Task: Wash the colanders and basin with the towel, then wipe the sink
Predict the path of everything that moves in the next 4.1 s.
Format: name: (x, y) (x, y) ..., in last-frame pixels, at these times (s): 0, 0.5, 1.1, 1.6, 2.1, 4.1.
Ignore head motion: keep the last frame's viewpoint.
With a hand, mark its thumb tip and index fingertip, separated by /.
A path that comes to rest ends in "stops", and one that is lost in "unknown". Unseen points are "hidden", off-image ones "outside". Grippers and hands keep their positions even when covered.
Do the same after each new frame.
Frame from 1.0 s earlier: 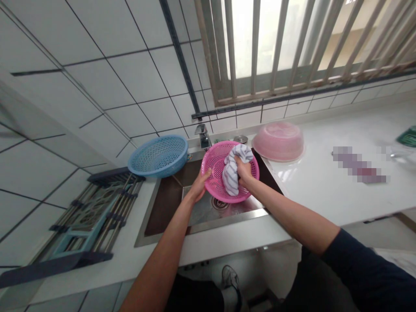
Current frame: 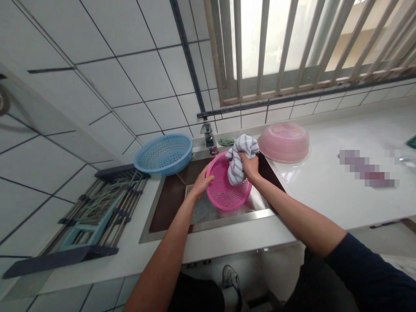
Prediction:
pink plastic colander: (229, 181) (231, 182) (238, 178) (231, 175) (235, 180) (238, 176)
white striped towel: (240, 158) (220, 179) (235, 168) (225, 189) (227, 176) hidden
left hand: (215, 178)/(215, 162) (221, 178)/(220, 168) (217, 168)/(224, 169) (212, 164)/(217, 167) (216, 167)/(222, 167) (221, 171)/(222, 165)
right hand: (238, 154)/(239, 154) (215, 178)/(213, 173) (230, 162)/(229, 158) (223, 195)/(219, 187) (220, 172)/(221, 167) unknown

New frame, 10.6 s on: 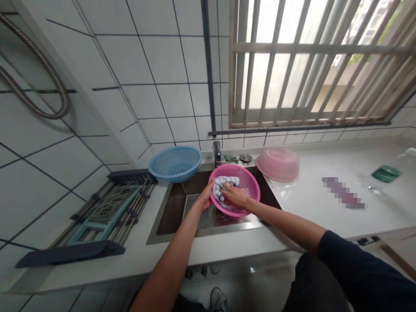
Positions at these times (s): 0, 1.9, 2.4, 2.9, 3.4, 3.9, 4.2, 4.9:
pink plastic colander: (235, 190) (235, 189) (236, 190) (226, 190) (225, 203) (228, 199) (230, 195) (227, 184)
white striped towel: (224, 187) (235, 183) (226, 195) (235, 184) (222, 182) (240, 177) (234, 174) (252, 166)
left hand: (216, 179)/(224, 182) (221, 177)/(222, 173) (222, 177)/(222, 174) (217, 179)/(216, 172) (225, 186)/(222, 175) (218, 190)/(222, 175) (218, 187)/(222, 174) (208, 186)/(195, 170)
right hand: (224, 195)/(221, 193) (234, 173)/(234, 177) (221, 194)/(220, 190) (236, 184)/(235, 180) (227, 189)/(225, 183) (241, 178)/(243, 174) (242, 177)/(239, 172) (251, 170)/(255, 170)

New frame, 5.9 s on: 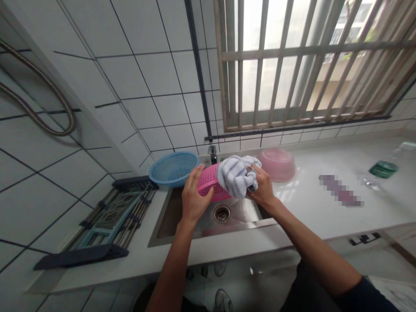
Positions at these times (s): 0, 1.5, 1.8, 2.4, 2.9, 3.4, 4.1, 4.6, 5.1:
pink plastic colander: (218, 183) (184, 190) (199, 188) (230, 195) (232, 199) (227, 182) hidden hidden (223, 195)
white striped towel: (237, 175) (228, 228) (268, 176) (241, 160) (223, 163) (227, 208) (249, 165) (225, 192) (224, 188)
left hand: (210, 187)/(203, 168) (188, 189)/(188, 179) (199, 204)/(192, 185) (208, 184)/(218, 188) (215, 179)/(220, 181) (202, 175)/(209, 173) unknown
right hand: (243, 181)/(243, 178) (229, 222)/(228, 226) (261, 177)/(264, 172) (234, 162)/(240, 164) (227, 177)/(225, 174) (238, 225)/(230, 217) (247, 165)/(249, 163) (227, 208)/(220, 201) (220, 175)/(219, 169)

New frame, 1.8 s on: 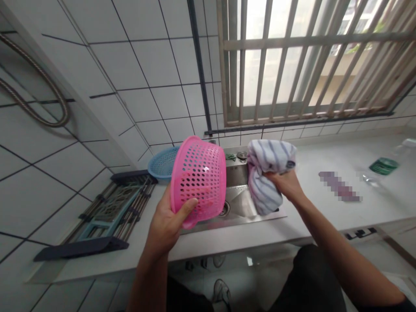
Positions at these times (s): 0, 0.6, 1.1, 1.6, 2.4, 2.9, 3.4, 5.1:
pink plastic colander: (198, 182) (230, 190) (233, 195) (228, 176) hidden hidden (224, 190) (213, 157)
white striped towel: (268, 172) (241, 155) (222, 157) (226, 203) (249, 160) (224, 187) (223, 182) hidden
left hand: (199, 199)/(190, 179) (208, 178)/(217, 182) (214, 174)/(219, 176) (201, 170)/(208, 167) unknown
right hand: (261, 172)/(264, 167) (234, 156)/(240, 159) (227, 172)/(224, 169) (237, 220)/(229, 212) (247, 160)/(249, 159) (226, 203)/(219, 196) (219, 170)/(219, 164) unknown

